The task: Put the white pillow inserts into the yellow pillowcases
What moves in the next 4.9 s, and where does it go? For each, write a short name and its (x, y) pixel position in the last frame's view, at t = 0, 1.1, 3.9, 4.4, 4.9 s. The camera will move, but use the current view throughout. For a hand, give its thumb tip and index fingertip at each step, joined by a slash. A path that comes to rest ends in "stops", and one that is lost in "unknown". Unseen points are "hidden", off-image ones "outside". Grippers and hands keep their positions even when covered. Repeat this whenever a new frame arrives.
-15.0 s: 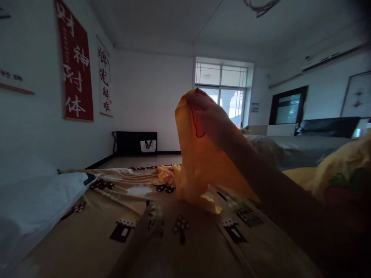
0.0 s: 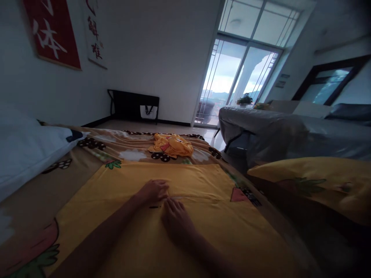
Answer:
yellow pillowcase with carrot print: (165, 220) (166, 212) hidden hidden hidden
white pillow insert with dark label: (29, 157) (29, 157) (168, 60) (139, 94) (177, 130)
left hand: (166, 195)/(169, 189) (165, 174)/(161, 173) (130, 145)/(132, 142) unknown
right hand: (166, 215)/(163, 203) (152, 250)/(158, 250) unknown

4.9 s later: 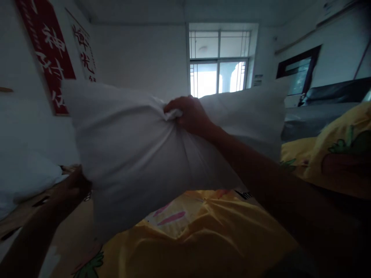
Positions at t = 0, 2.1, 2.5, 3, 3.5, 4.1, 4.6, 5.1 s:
yellow pillowcase with carrot print: (188, 232) (163, 264) (164, 250) stops
white pillow insert with dark label: (174, 147) (215, 181) (213, 173) (212, 169) (215, 179) (212, 184) stops
right hand: (176, 114)/(165, 112) (159, 209)/(152, 199) (171, 177)/(166, 169) (174, 167)/(173, 166) (176, 192)/(175, 188) (159, 186)/(157, 172) (165, 198)/(160, 196) (172, 202)/(165, 180)

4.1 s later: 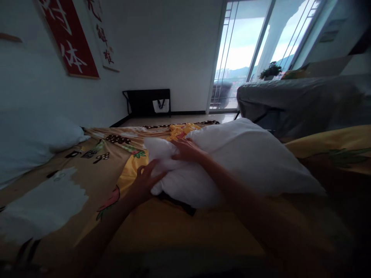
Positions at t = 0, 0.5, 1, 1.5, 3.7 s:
yellow pillowcase with carrot print: (171, 220) (171, 220) (171, 220) (171, 220) (177, 207)
white pillow insert with dark label: (229, 162) (235, 162) (236, 162) (237, 150) (219, 149)
left hand: (157, 185)/(166, 174) (162, 172)/(166, 172) (163, 165)/(165, 165) (175, 167)/(166, 142) (163, 197)/(166, 196)
right hand: (172, 156)/(170, 142) (177, 169)/(173, 166) (185, 173)/(179, 151) (203, 145)/(193, 131) (182, 153)/(177, 150)

